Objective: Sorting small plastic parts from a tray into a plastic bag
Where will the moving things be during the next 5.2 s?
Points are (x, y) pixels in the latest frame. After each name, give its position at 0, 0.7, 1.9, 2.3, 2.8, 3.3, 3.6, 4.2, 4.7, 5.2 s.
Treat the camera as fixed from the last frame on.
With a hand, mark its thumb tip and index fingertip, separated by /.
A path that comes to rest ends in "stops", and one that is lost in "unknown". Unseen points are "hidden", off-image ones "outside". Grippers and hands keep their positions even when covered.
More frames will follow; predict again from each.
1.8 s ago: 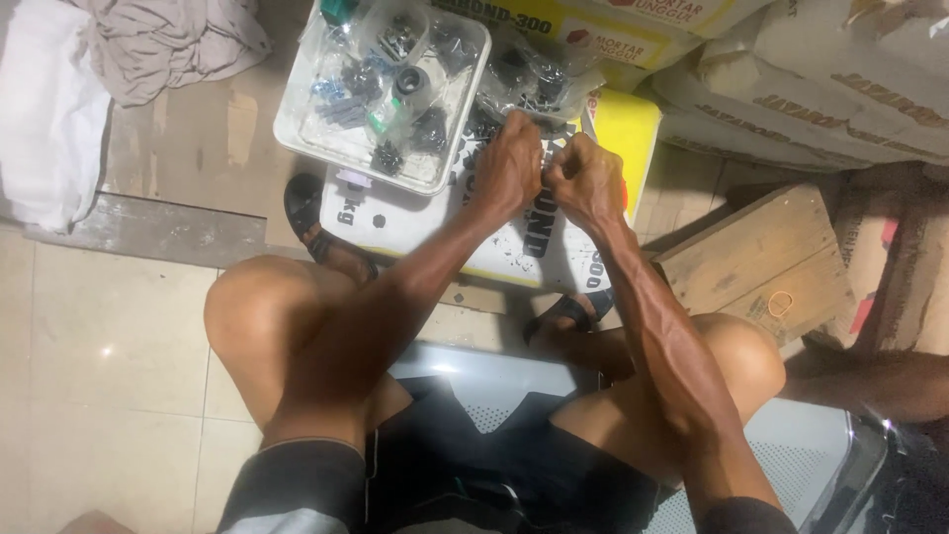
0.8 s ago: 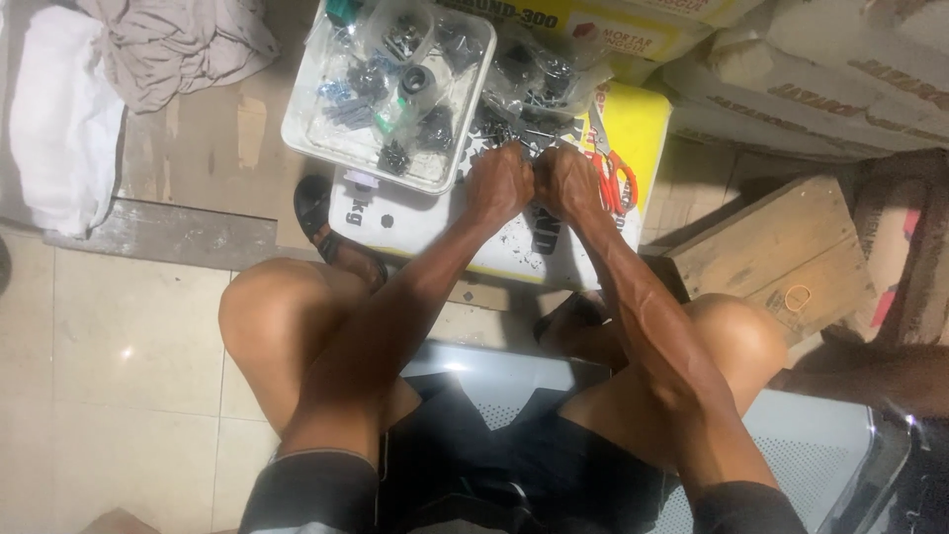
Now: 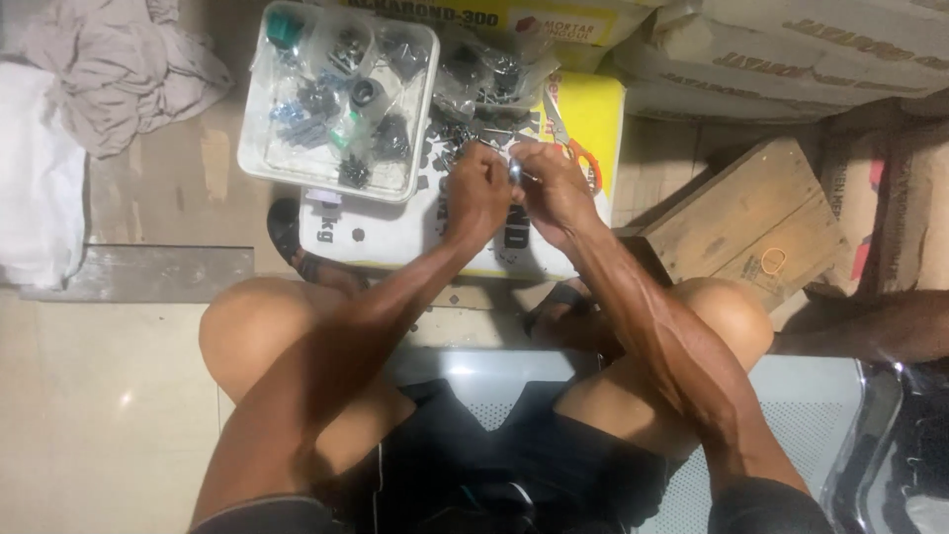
small clear plastic bag of parts: (515, 169) (523, 145) (516, 160) (517, 174) (518, 185) (517, 172) (481, 165) (497, 167) (505, 165) (495, 173)
left hand: (503, 169)/(510, 171) (499, 147)/(512, 151) (510, 137)/(511, 135) (501, 160)/(498, 165) (471, 153)/(471, 153) (474, 162)/(477, 164) (468, 166)/(465, 167) (472, 175)/(468, 168) (467, 173)/(476, 170) (477, 169)/(489, 161)
right hand: (518, 160)/(514, 151) (537, 128)/(534, 124) (524, 145)/(520, 141) (519, 173)/(517, 170) (523, 192)/(523, 191) (525, 164)/(524, 161) (481, 168)/(480, 167) (505, 166)/(500, 157) (512, 150)/(503, 144) (506, 178)/(501, 173)

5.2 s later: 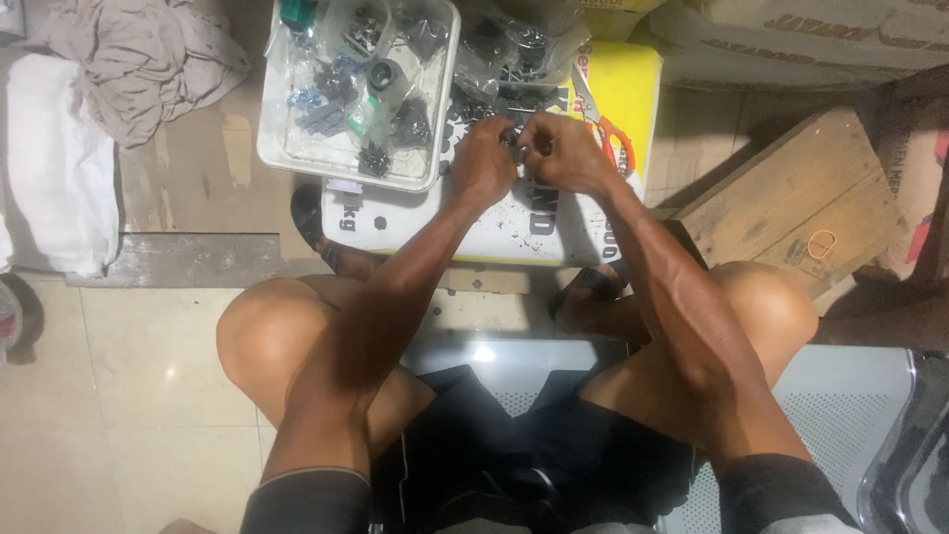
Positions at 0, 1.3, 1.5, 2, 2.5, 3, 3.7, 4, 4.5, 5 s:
small clear plastic bag of parts: (519, 150) (549, 147) (559, 148) (527, 152) (536, 129) (543, 152) (540, 149) (534, 145) (542, 133) (540, 143)
left hand: (500, 146)/(513, 137) (504, 132)/(507, 126) (497, 137)/(500, 132) (508, 164)/(508, 170) (524, 114)/(522, 99) (496, 120)/(509, 129) (504, 168)/(503, 166) (520, 149)/(526, 144) (524, 108)/(529, 103) (530, 129)/(530, 136)
right hand: (531, 155)/(525, 150) (547, 150)/(550, 144) (568, 151)/(565, 139) (528, 153)/(526, 144) (552, 110)/(550, 104) (556, 147)/(543, 144) (541, 152)/(548, 131) (538, 138)/(538, 136) (544, 110)/(545, 105) (549, 124)/(547, 128)

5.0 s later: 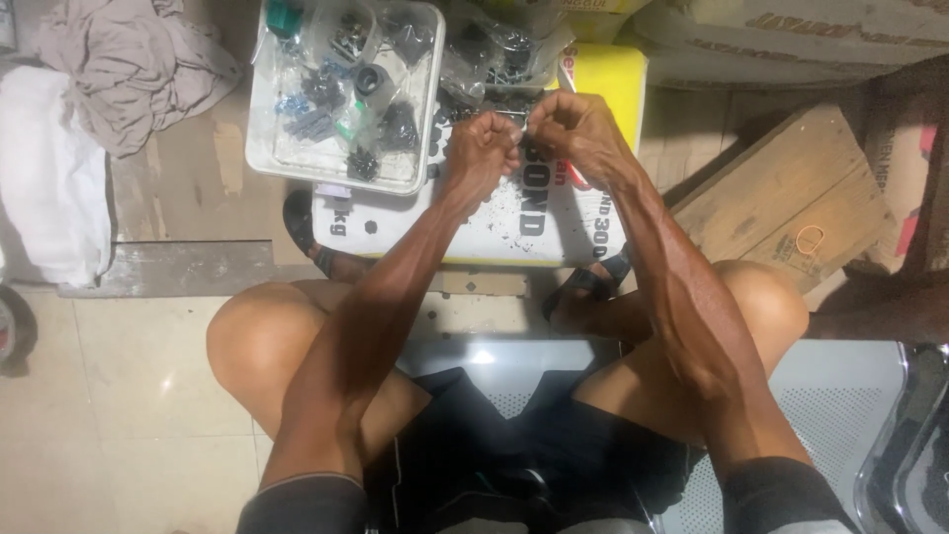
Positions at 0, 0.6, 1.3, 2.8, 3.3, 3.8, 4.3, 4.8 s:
small clear plastic bag of parts: (528, 144) (536, 145) (531, 148) (533, 163) (512, 162) (524, 146) (526, 149) (530, 153)
left hand: (518, 130)/(517, 137) (529, 126)/(529, 134) (525, 144)/(513, 137) (470, 171)/(476, 165) (485, 154)/(486, 155) (510, 142)/(515, 149) (507, 140)/(519, 148) (521, 133)/(523, 142)
right hand: (536, 125)/(533, 129) (545, 126)/(544, 125) (520, 151)/(530, 143) (542, 154)/(539, 160) (516, 170)/(509, 156) (534, 133)/(537, 128) (539, 138)/(531, 132) (537, 150)/(535, 141)

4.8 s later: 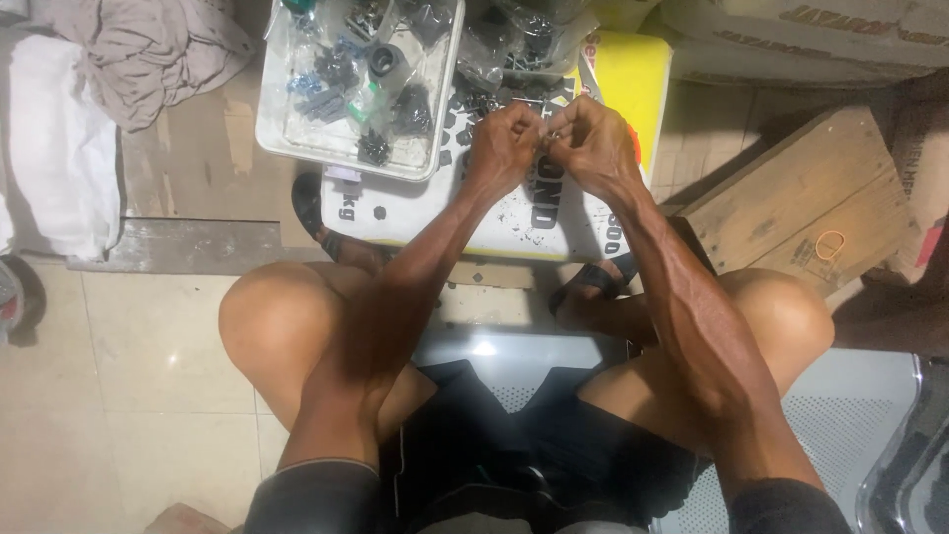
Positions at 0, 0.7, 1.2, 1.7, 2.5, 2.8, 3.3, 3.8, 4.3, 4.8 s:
small clear plastic bag of parts: (547, 145) (552, 155) (530, 137) (560, 124) (567, 111) (568, 123) (555, 131) (527, 142) (512, 135) (572, 104)
left hand: (538, 125)/(540, 134) (485, 144)/(485, 131) (519, 134)/(514, 116) (531, 105)/(541, 116) (559, 68)/(548, 64) (555, 92)/(561, 106) (506, 142)/(503, 140) (516, 219)/(513, 215) (506, 180)/(496, 168) (562, 81)/(561, 96)
right hand: (554, 142)/(552, 133) (558, 145)/(554, 140) (544, 128)/(530, 132) (581, 109)/(587, 95) (587, 85)/(579, 82) (571, 100)/(576, 102) (566, 139)/(563, 124) (531, 135)/(535, 135) (517, 136)/(523, 133) (604, 68)/(603, 74)

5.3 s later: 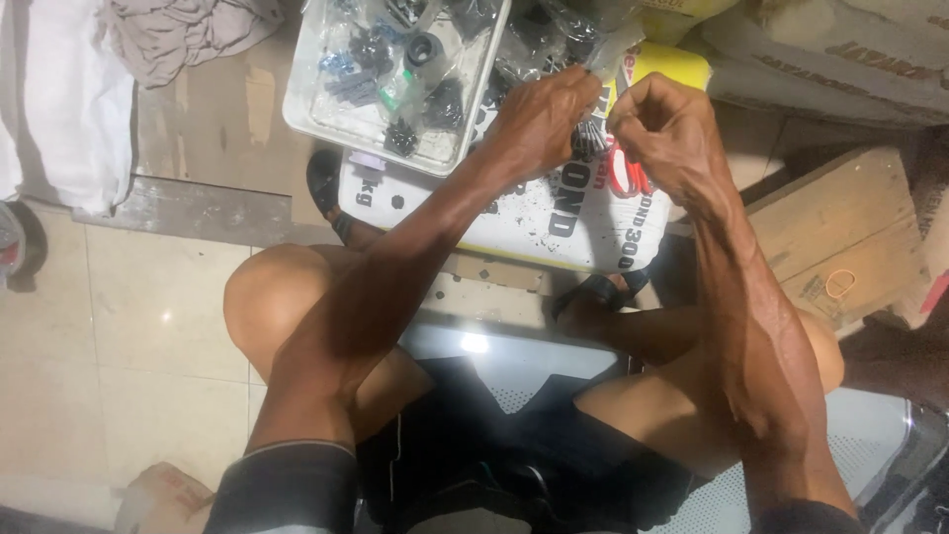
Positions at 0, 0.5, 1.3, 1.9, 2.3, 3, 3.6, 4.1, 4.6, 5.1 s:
small clear plastic bag of parts: (592, 131) (589, 122) (581, 145) (582, 150) (573, 154) (549, 161) (561, 145) (585, 129) (591, 143) (586, 143)
left hand: (555, 113)/(586, 109) (587, 81)/(572, 79) (528, 146)/(527, 135) (531, 125)/(528, 102) (532, 136)/(517, 105) (504, 145)/(515, 126) (559, 118)/(557, 126) (571, 113)/(579, 90) (569, 124)/(576, 139) (591, 116)/(581, 125)
right hand: (627, 121)/(619, 121) (602, 86)/(609, 93) (597, 152)/(604, 140) (591, 138)/(601, 152) (585, 151)/(590, 171) (568, 161)/(567, 163) (571, 139)/(567, 143) (596, 108)/(603, 97) (613, 128)/(606, 133) (601, 132)/(608, 134)

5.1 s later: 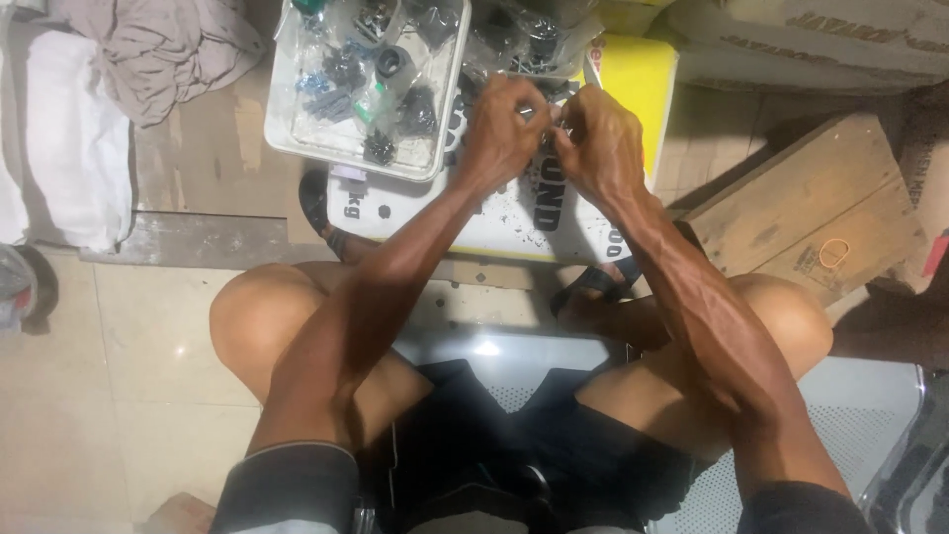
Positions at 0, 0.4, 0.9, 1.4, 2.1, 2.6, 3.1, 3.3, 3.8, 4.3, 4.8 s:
small clear plastic bag of parts: (553, 133) (543, 144) (546, 153) (545, 153) (551, 130) (556, 132) (553, 132) (565, 124) (559, 141) (569, 150) (568, 151)
left hand: (554, 108)/(546, 117) (518, 118)/(527, 133) (491, 127)/(496, 110) (505, 132)/(506, 118) (553, 115)/(548, 104) (572, 92)/(556, 93) (550, 89)/(547, 93) (568, 112)/(569, 107) (551, 145)/(552, 141) (517, 123)/(522, 113) (495, 114)/(498, 112)
right hand: (567, 122)/(573, 123) (562, 153)/(561, 148) (563, 144)/(557, 143) (551, 138)/(559, 146) (548, 113)/(551, 136) (581, 96)/(567, 112) (569, 119)/(549, 107) (563, 84)/(566, 106) (563, 130)/(554, 134) (587, 145)/(578, 139) (588, 141)/(580, 154)

